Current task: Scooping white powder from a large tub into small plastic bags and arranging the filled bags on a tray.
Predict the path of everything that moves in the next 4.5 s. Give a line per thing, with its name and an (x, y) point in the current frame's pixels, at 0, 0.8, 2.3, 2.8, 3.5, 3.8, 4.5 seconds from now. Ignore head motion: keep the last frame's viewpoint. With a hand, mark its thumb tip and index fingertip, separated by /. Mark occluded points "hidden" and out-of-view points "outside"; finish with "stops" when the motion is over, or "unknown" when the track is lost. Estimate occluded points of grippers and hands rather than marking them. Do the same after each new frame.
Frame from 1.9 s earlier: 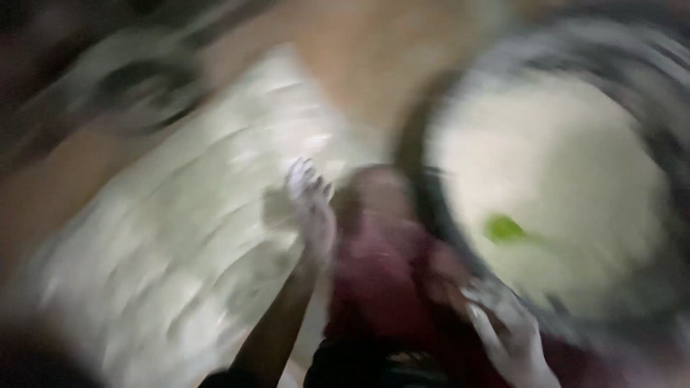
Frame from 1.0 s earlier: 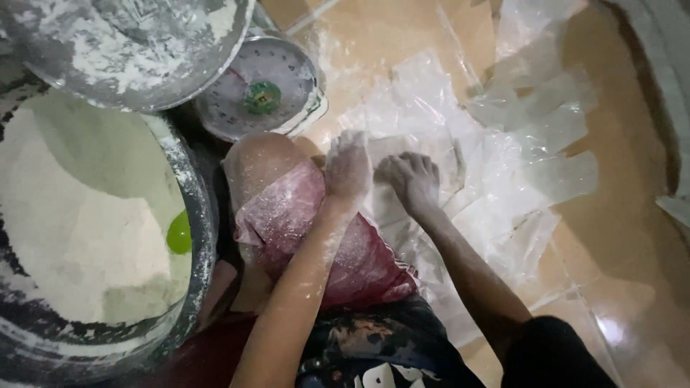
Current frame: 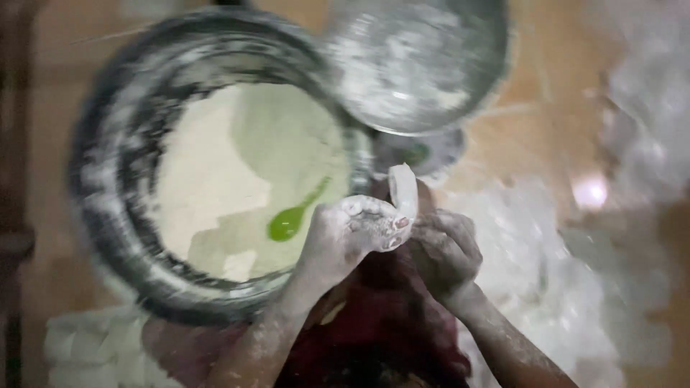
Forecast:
green plastic scoop: (293, 217) hidden (268, 168) (284, 199) (255, 239) (262, 224) (275, 201)
small clear plastic bag: (403, 196) (238, 245) (199, 223) (230, 220) (258, 223) (256, 221) (251, 215)
left hand: (401, 237)/(395, 211) (180, 272)/(183, 276) (164, 229)/(171, 220) (197, 226)/(205, 232) (238, 230)/(244, 242) (229, 220)/(249, 216) (224, 225)/(231, 229)
right hand: (405, 230)/(409, 235) (226, 241)/(245, 248) (293, 164)/(294, 157) (288, 204)/(289, 197) (265, 234)/(276, 235) (231, 236)/(241, 241) (288, 184)/(295, 188)

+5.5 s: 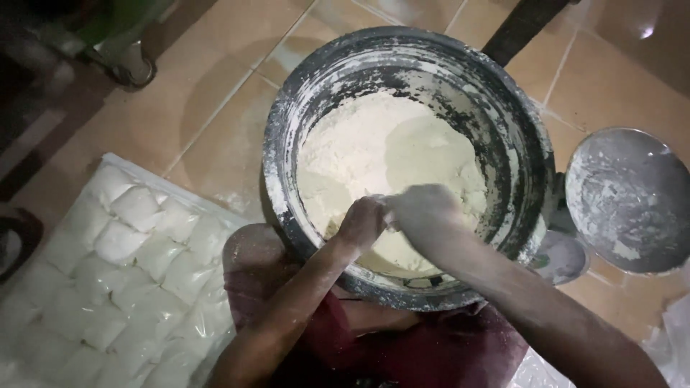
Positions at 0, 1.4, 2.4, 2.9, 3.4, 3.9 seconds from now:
green plastic scoop: hidden (431, 235) (431, 235) (431, 235) (421, 226) (401, 231)
small clear plastic bag: (387, 216) (408, 207) (676, 193) (636, 197) (603, 199) hidden
left hand: (393, 215)/(390, 217) (392, 191)/(389, 199) (682, 137)/(679, 140) (662, 163)/(654, 158) (436, 173)/(437, 155) (375, 182)/(381, 173)
right hand: (413, 217)/(417, 221) (440, 215)/(434, 207) outside (684, 218)/outside (449, 223)/(450, 222) (417, 229)/(422, 232)

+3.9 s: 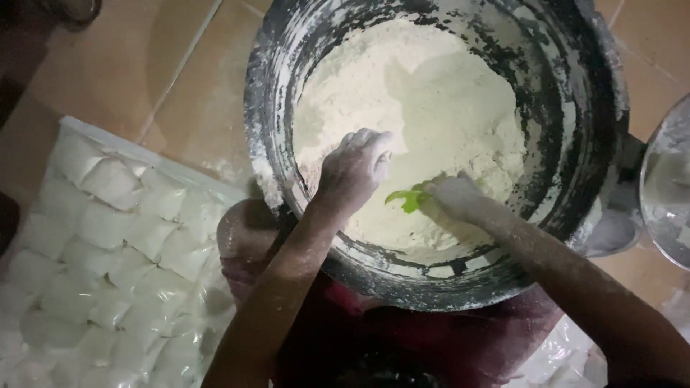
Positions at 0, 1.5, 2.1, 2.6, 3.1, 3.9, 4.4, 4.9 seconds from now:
green plastic scoop: (414, 198) outside (458, 191) stops
small clear plastic bag: hidden outside outside outside (551, 136) (280, 254) (98, 359) hidden
left hand: (383, 156)/(391, 144) outside outside outside (478, 161)/(496, 143) (299, 249)/(268, 237) (98, 374)/(107, 366) (102, 386)/(107, 385)
right hand: (433, 198)/(439, 200) outside (686, 205)/(683, 161) outside (684, 161)/(689, 147) (281, 300)/(260, 277) (333, 324)/(318, 309) (426, 350)/(415, 335)

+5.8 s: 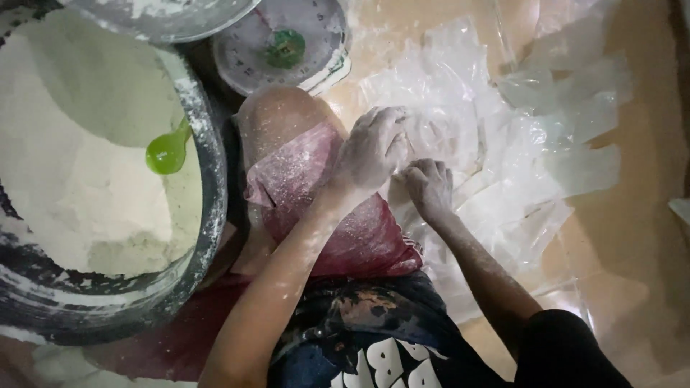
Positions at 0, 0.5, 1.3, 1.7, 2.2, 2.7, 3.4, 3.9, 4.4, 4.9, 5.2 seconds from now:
green plastic scoop: (172, 147) (172, 147) (172, 147) (172, 147) (172, 147) (192, 156) (160, 212) (110, 259) (111, 195) (151, 148) (188, 183)
small clear plastic bag: (423, 145) (420, 156) (53, 287) (48, 322) (63, 277) (9, 266) (93, 250) (117, 252) (112, 244) (107, 236) (91, 245)
left hand: (403, 138)/(408, 118) (399, 158)/(402, 151) (40, 327)/(46, 312) (25, 330)/(42, 318) (38, 297)/(40, 290) outside (49, 251)/(65, 237) (98, 248)/(113, 248) (80, 265)/(95, 270) (87, 247)/(97, 236) (65, 253)/(76, 243)
right hand: (406, 182)/(406, 175) (443, 160)/(449, 159) (83, 310)/(88, 274) (51, 337)/(70, 323) (75, 265)/(93, 262) (203, 154)/(197, 139) (156, 229)/(179, 212) (96, 277)/(118, 253) (118, 237)/(139, 234) (147, 131)/(160, 136) (192, 199)/(208, 185)

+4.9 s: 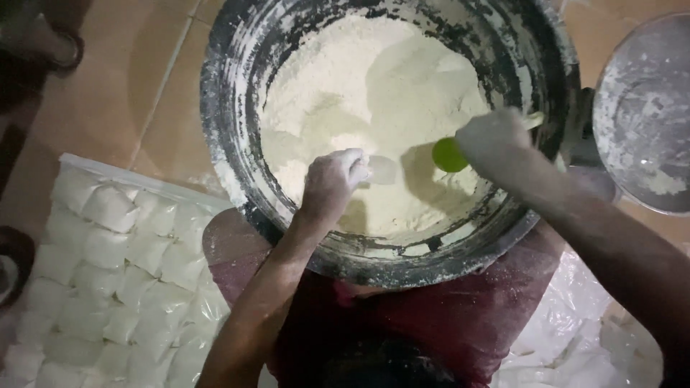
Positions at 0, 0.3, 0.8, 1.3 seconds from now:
green plastic scoop: (459, 151) (401, 174) (454, 192) hidden
small clear plastic bag: (377, 170) (372, 169) (380, 177) (357, 170)
left hand: (365, 166)/(367, 163) (358, 159)/(359, 158) (363, 167)/(365, 158) (376, 176)/(369, 192)
right hand: (481, 145)/(486, 155) (399, 187)/(414, 187) (478, 203)/(465, 191) (382, 191)/(379, 202)

